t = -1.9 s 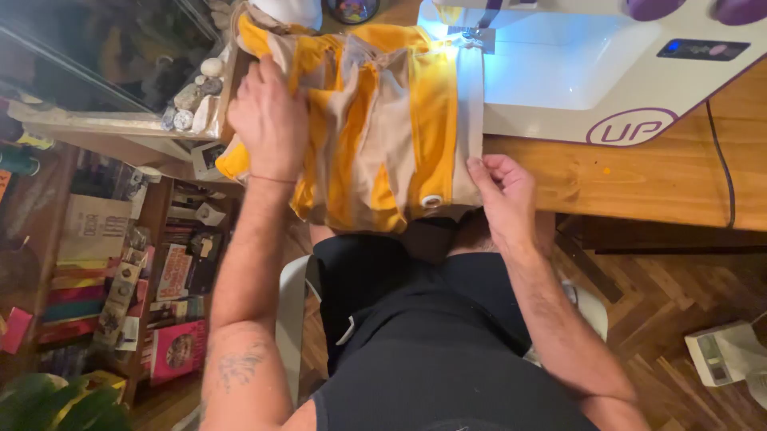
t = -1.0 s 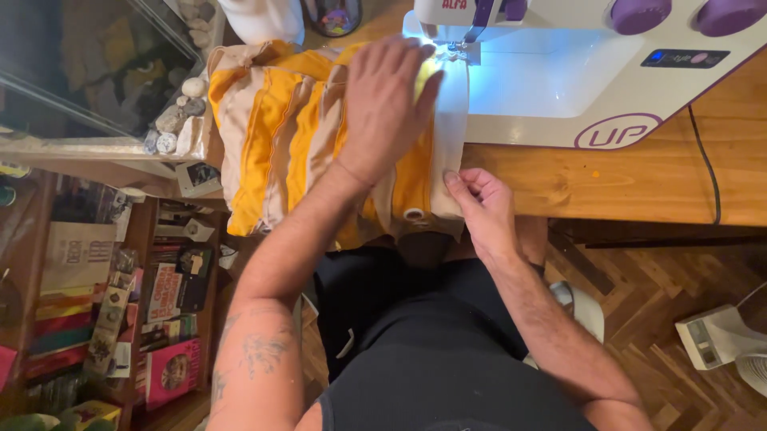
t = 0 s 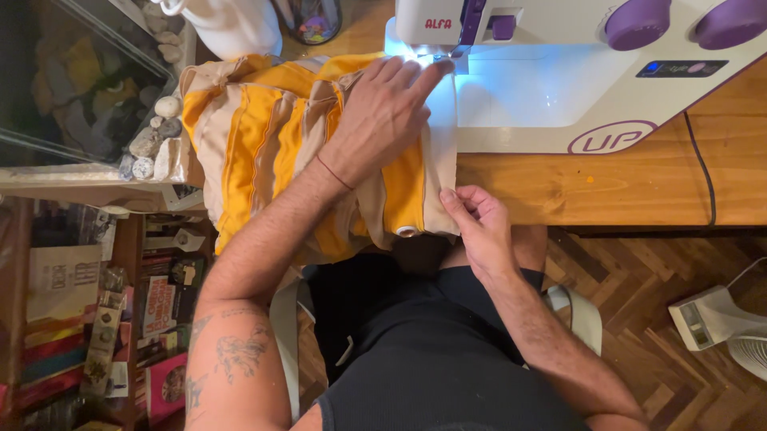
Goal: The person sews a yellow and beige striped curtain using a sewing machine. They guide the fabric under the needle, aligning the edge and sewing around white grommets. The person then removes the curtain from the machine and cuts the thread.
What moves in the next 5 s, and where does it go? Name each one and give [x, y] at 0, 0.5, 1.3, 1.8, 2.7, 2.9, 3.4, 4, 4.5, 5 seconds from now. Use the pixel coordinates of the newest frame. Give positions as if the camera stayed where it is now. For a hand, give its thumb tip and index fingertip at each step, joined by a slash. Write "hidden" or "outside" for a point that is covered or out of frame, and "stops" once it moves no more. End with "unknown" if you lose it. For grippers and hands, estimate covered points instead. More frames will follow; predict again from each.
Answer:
left hand: [411, 101]/[446, 67] [434, 120]/[448, 72] [428, 121]/[448, 76] [426, 125]/[446, 72] [430, 126]/[437, 73] [443, 120]/[435, 73] [440, 124]/[437, 72] [428, 126]/[429, 74] [433, 126]/[434, 75] [434, 122]/[430, 81]
right hand: [444, 195]/[447, 194] [444, 196]/[445, 194] [442, 193]/[444, 194] [440, 190]/[444, 190] [445, 187]/[447, 188] [442, 187]/[446, 187] [495, 50]/[502, 15] [490, 59]/[491, 71] [445, 161]/[440, 161] [439, 170]/[437, 174]

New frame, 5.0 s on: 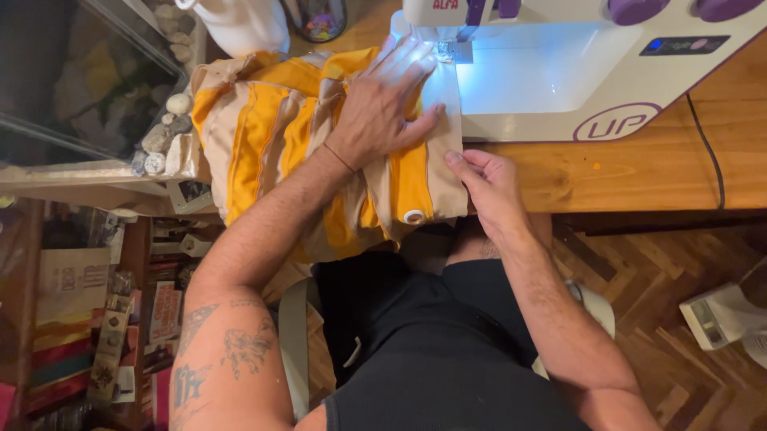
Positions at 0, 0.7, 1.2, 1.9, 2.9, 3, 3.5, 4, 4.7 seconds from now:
yellow and beige striped curtain: [332, 152] [331, 153] [328, 151] [325, 134] [323, 134] [323, 134] [323, 138] stops
left hand: [442, 105]/[436, 65] [443, 107]/[434, 60] [440, 105]/[431, 60] [436, 98]/[427, 45] [432, 95]/[425, 38] [433, 95]/[425, 38] [433, 93]/[424, 42] [437, 90]/[425, 43] [440, 88]/[422, 31]
right hand: [447, 157]/[444, 161] [445, 156]/[444, 162] [459, 149]/[456, 138] [462, 75]/[440, 50] [457, 86]/[446, 46] [459, 85]/[446, 44] [462, 87]/[447, 42] [458, 86]/[446, 40] [459, 148]/[465, 138]

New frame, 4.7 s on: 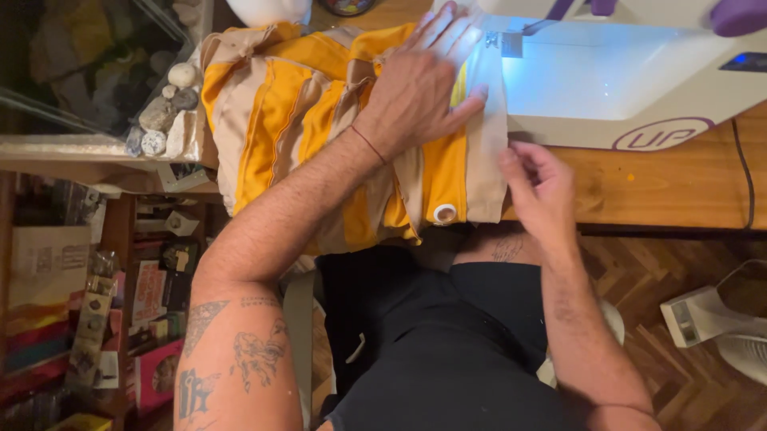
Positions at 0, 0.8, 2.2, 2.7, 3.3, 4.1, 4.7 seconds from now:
yellow and beige striped curtain: [354, 135] [362, 143] [378, 171] [379, 166] [378, 164] [372, 164] [366, 203]
left hand: [490, 88]/[477, 22] [497, 144]/[479, 115] [526, 182]/[486, 178] [499, 173]/[478, 171] [484, 169]/[483, 157] [501, 235]/[492, 202] [435, 303]/[437, 294]
right hand: [501, 155]/[504, 143] [495, 185]/[485, 199] [494, 204]/[473, 196] [497, 204]/[468, 192] [472, 171]/[473, 178] [449, 250]/[445, 234] [444, 252]/[441, 242]

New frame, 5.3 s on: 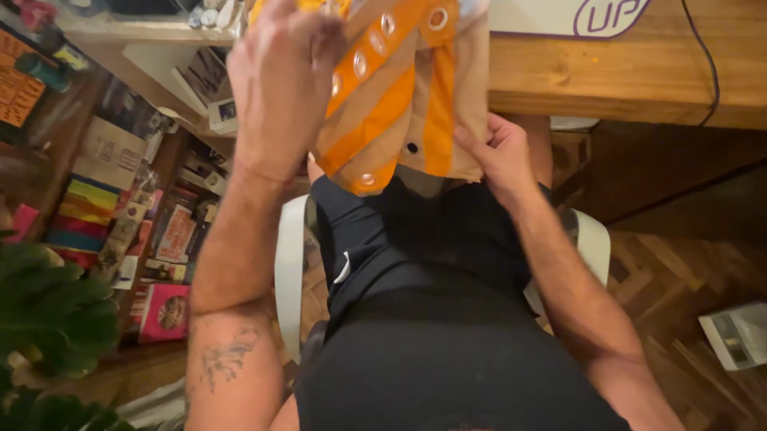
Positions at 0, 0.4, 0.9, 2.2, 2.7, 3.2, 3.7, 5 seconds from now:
yellow and beige striped curtain: [378, 84] [373, 81] [372, 87] [386, 94] [381, 90] [381, 58] [386, 5] outside
left hand: [331, 30]/[339, 30] [459, 190]/[448, 133] [441, 202]/[412, 164] [474, 186]/[477, 180] [484, 159]/[458, 139] [485, 34]/[468, 42] [487, 9]/[480, 15] outside
right hand: [457, 133]/[457, 117] [508, 141]/[503, 145] [495, 149]/[492, 153] [532, 145]/[528, 147] [543, 113]/[548, 114] [533, 11]/[534, 16] outside outside

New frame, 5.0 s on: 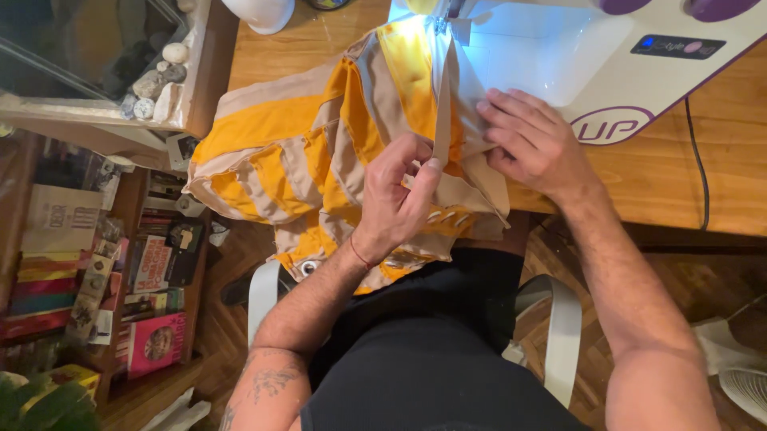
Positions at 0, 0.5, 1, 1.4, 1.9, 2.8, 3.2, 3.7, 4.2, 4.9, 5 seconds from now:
yellow and beige striped curtain: [350, 156] [352, 154] [355, 159] [354, 154] [352, 148] [351, 139] [352, 140] [359, 135] [361, 135] [354, 139] [354, 137]
left hand: [434, 158]/[429, 171] [515, 163]/[501, 160] [434, 67]/[429, 39] [431, 81]/[436, 44] [431, 70]/[417, 43] [455, 67]/[431, 18] [462, 72]/[431, 17] [469, 86]/[483, 69] [472, 95]/[469, 72] [457, 110]/[476, 76] [456, 110]/[475, 75]
right hand: [489, 137]/[485, 133] [491, 152]/[489, 138] [496, 133]/[505, 143] [501, 140]/[497, 148] [487, 144]/[488, 146] [478, 165]/[472, 151] [502, 156]/[492, 152] [504, 155]/[491, 148] [506, 157]/[489, 149] [497, 157]/[490, 153] [496, 138]/[496, 129]

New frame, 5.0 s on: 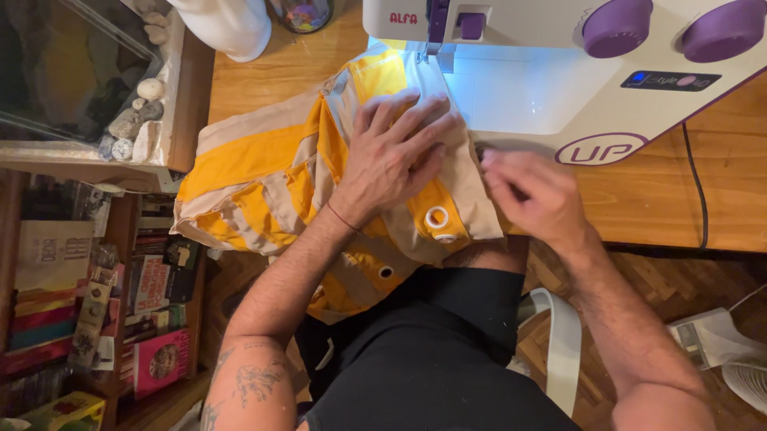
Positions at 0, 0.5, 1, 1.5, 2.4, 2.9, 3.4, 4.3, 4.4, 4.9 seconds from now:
yellow and beige striped curtain: [337, 181] [333, 182] [323, 192] [313, 196] [308, 191] [309, 192] [310, 188] [312, 181] stops
left hand: [441, 147]/[460, 113] [439, 149]/[456, 117] [435, 155]/[440, 110] [412, 121]/[400, 65] [425, 111]/[401, 60] [430, 109]/[393, 56] [431, 100]/[403, 52] [440, 111]/[398, 43] [440, 108]/[401, 34] [438, 99]/[409, 18]
right hand: [484, 175]/[484, 165] [458, 158]/[457, 156] [450, 166]/[444, 164] [436, 180]/[431, 170] [416, 181]/[415, 171] [417, 179]/[413, 169] [424, 174]/[422, 164] [419, 160]/[417, 151] [419, 157]/[416, 148] [418, 147]/[416, 139]

